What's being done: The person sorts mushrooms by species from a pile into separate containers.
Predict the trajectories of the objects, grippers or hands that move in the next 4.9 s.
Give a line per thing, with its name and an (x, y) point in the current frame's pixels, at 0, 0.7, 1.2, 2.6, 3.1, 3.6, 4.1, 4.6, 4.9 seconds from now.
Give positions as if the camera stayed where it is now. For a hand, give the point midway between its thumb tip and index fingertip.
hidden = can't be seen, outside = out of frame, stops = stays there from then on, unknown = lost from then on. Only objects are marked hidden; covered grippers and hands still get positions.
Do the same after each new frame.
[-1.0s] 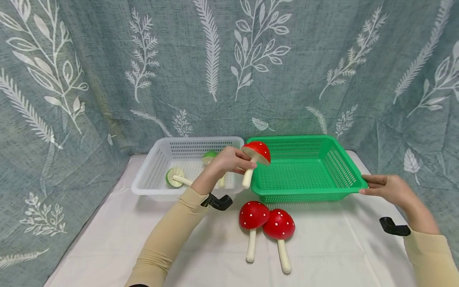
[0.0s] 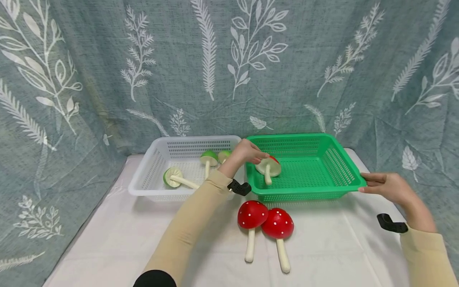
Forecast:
red-capped toy mushroom: (268, 167) (288, 165) stops
red-capped toy mushroom: (252, 222) (252, 222) (252, 222) (252, 222) (256, 218) (255, 217) (254, 215) (253, 214) (258, 214)
left hand: (255, 154) (247, 170) (242, 195) (238, 231) (243, 229) (243, 226) stops

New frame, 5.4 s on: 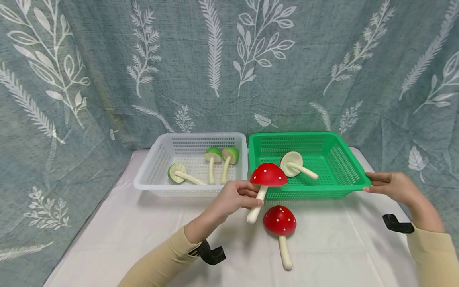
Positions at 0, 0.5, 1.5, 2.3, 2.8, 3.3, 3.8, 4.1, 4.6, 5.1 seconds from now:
red-capped toy mushroom: (266, 182) (268, 161) (275, 141) (270, 160) stops
red-capped toy mushroom: (280, 228) (280, 228) (280, 228) (280, 228) (280, 228) (280, 228) (280, 228) (280, 228) (285, 226) (291, 225)
left hand: (252, 195) (254, 174) (264, 149) (262, 162) (263, 177) (259, 202) (253, 225) (255, 231) (261, 226) (276, 228)

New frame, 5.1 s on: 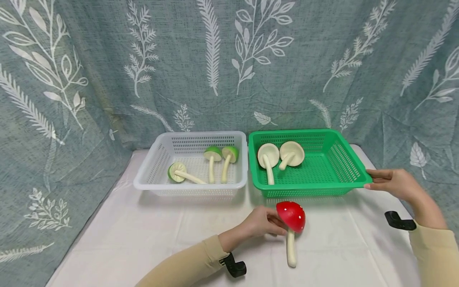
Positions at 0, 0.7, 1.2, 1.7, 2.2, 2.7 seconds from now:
red-capped toy mushroom: (290, 224) (292, 224) (290, 217) (294, 213) (301, 193) (290, 168)
left hand: (276, 227) (282, 229) (279, 224) (281, 219) (286, 202) (276, 175)

